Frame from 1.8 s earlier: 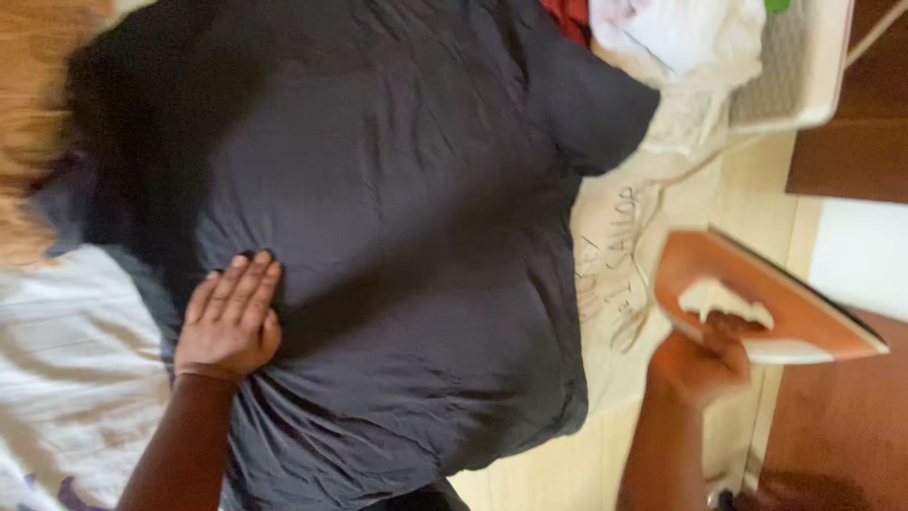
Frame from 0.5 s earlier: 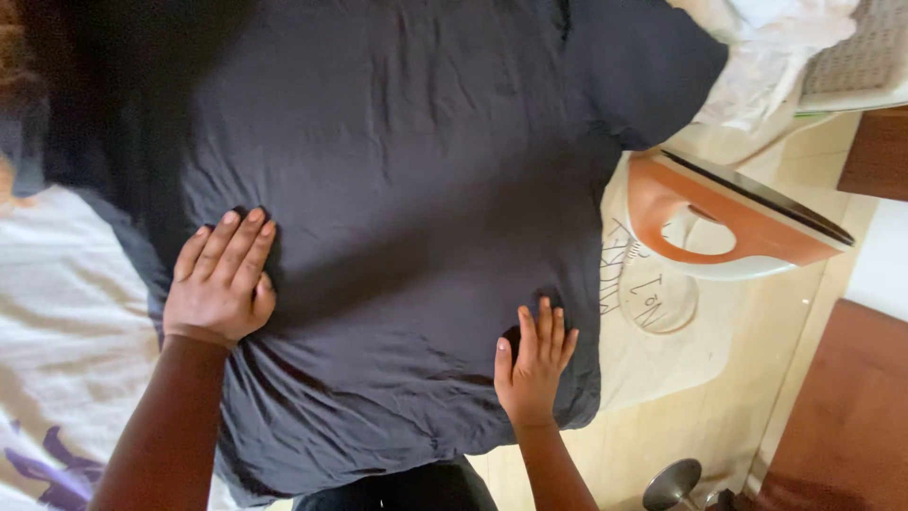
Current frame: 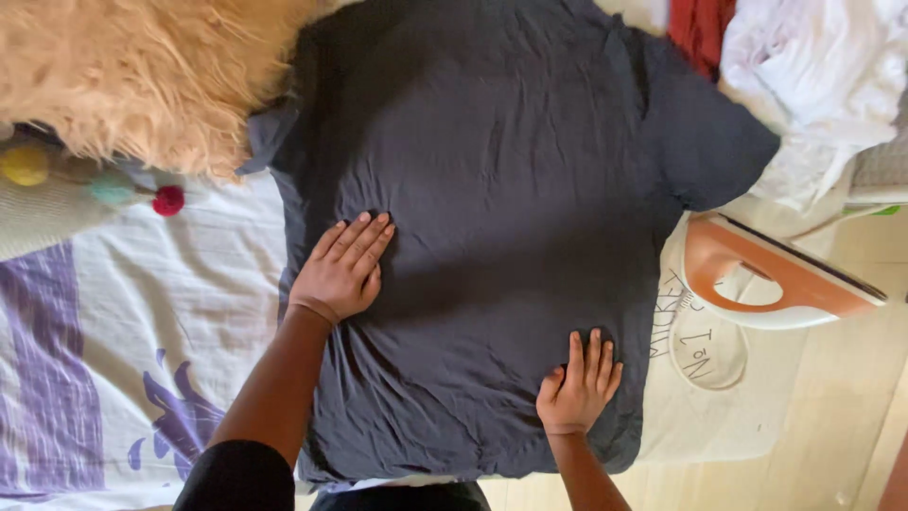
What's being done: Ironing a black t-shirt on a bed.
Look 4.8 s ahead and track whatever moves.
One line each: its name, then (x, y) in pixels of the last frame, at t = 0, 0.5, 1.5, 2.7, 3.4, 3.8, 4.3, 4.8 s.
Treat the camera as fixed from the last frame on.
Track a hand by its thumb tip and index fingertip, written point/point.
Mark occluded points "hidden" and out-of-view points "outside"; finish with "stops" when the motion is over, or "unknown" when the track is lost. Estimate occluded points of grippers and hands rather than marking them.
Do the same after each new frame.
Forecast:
black t-shirt: (482, 234) (482, 234) (531, 256) (477, 240) (484, 239) (501, 242) (502, 234) (497, 235)
left hand: (376, 261)/(391, 226) (296, 171)/(267, 113) (500, 289)/(524, 230) (164, 157)/(155, 148) (298, 162)/(296, 178) (446, 238)/(442, 195) (383, 259)/(353, 215) (309, 283)/(297, 271)

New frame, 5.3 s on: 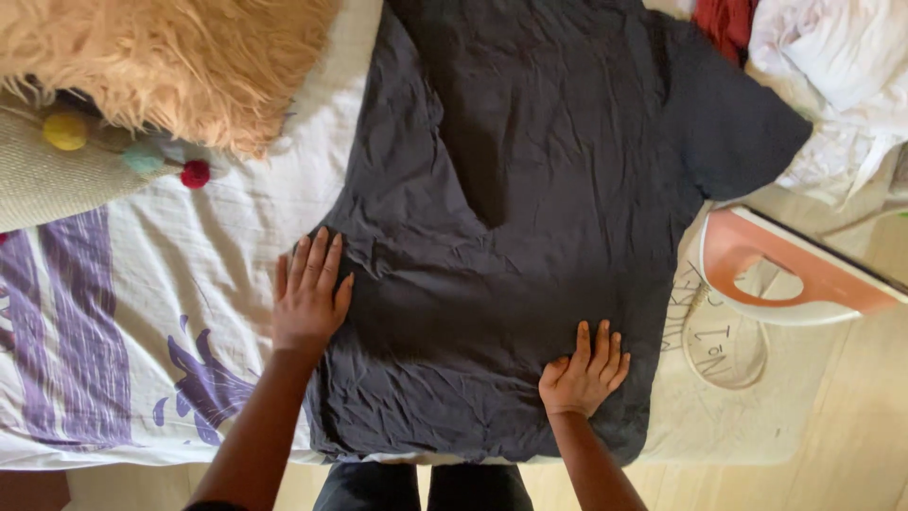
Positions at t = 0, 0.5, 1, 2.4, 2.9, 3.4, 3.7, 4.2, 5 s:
orange and white iron: (787, 270) (787, 270) (816, 255) (373, 171) (294, 238) (327, 298) (247, 263) (314, 293) (372, 149)
left hand: (350, 275)/(335, 237) (331, 287)/(317, 249) (323, 290)/(313, 257) (329, 289)/(313, 256) (331, 288)/(317, 254) (330, 290)/(320, 257) (332, 293)/(316, 259) (327, 292)/(313, 260) (324, 294)/(312, 261)
right hand: (566, 353)/(584, 322) (625, 358)/(651, 334) (816, 286)/(814, 284) (412, 163)/(419, 115) (338, 251)/(343, 218) (376, 337)/(390, 305) (320, 284)/(325, 257) (361, 325)/(385, 296) (386, 107)/(429, 104)

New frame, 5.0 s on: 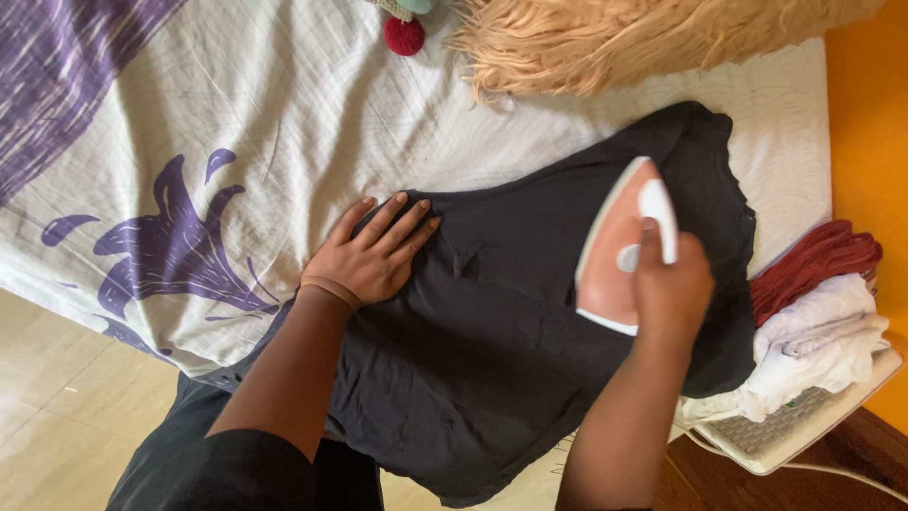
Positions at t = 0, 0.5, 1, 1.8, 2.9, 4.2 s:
orange and white iron: (624, 248) (637, 220) (718, 210) (721, 187) (648, 482) (663, 472)
left hand: (409, 254)/(434, 221) (408, 253)/(435, 220) (411, 247)/(438, 214) (411, 243)/(437, 211) (412, 227)/(435, 200) (425, 229)/(449, 203)
right hand: (643, 221)/(655, 246) (641, 198)/(664, 219) (689, 206)/(730, 199) (722, 157)/(735, 179) (618, 477)/(628, 483) (633, 470)/(628, 471)

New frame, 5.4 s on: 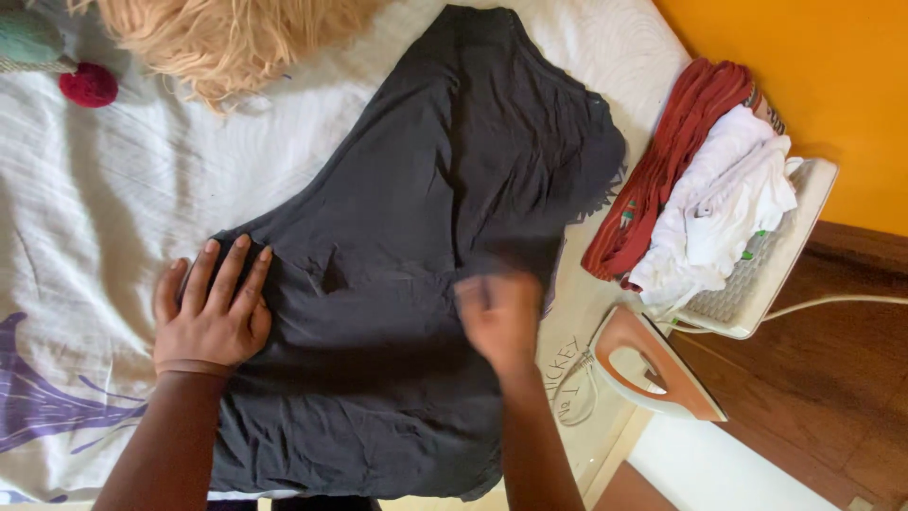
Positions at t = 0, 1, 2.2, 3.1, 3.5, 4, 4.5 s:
black t-shirt: (411, 277) (405, 265) (406, 264) (421, 271) (421, 271) (452, 282) (490, 272)
left hand: (254, 293)/(265, 252) (259, 285)/(270, 243) (251, 286)/(262, 244) (243, 282)/(252, 237) (361, 230)/(358, 199) (417, 238)/(422, 221) (479, 156)/(502, 102)
right hand: (470, 283)/(480, 291) (428, 314)/(428, 299) (426, 264)/(439, 223) (559, 257)/(575, 231) (539, 264)/(556, 238) (529, 269)/(548, 243) (530, 270)/(548, 246)

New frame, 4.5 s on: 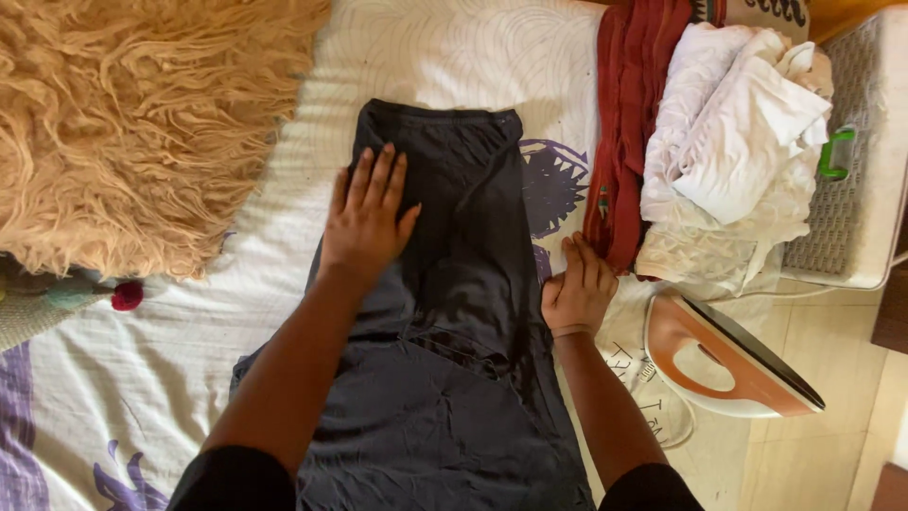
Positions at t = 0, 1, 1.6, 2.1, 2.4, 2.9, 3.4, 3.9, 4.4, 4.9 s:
left hand: (416, 206)/(401, 155) (527, 212)/(519, 159) (507, 318)/(491, 270) (425, 343)/(404, 307) (366, 361)/(348, 336) (291, 377)/(290, 360) (311, 343)/(306, 325) (418, 372)/(425, 353) (436, 366)/(424, 323) (370, 404)/(352, 365)
right hand: (559, 273)/(568, 240) (556, 277)/(564, 243) (552, 280)/(563, 242) (550, 280)/(560, 244) (550, 282)/(559, 247) (548, 286)/(556, 251) stops

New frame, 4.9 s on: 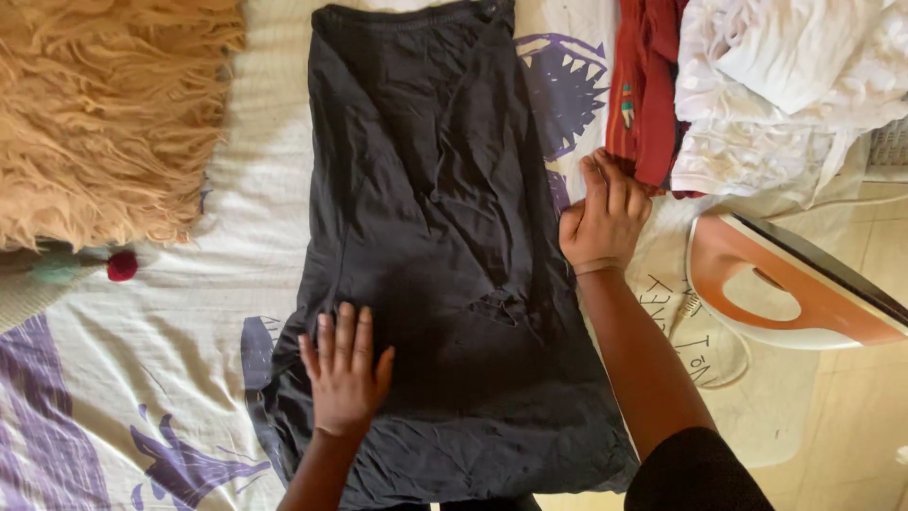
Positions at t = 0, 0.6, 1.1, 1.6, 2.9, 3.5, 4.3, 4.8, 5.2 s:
orange and white iron: (783, 287) (783, 287) (798, 266) (489, 268) (330, 79) (331, 173) (822, 271) (790, 234) (786, 225)
left hand: (393, 350)/(368, 311) (498, 320)/(498, 284) (489, 316)/(492, 284) (498, 322)/(494, 295) (502, 320)/(499, 285) (501, 320)/(499, 284) (493, 317)/(499, 287) stops
right hand: (578, 203)/(586, 160) (597, 242)/(589, 227) (755, 295)/(766, 290) (482, 287)/(503, 263) (295, 92)/(324, 52) (313, 188)/(337, 144) (811, 288)/(848, 284) (729, 266)/(754, 256) (587, 389)/(607, 371)

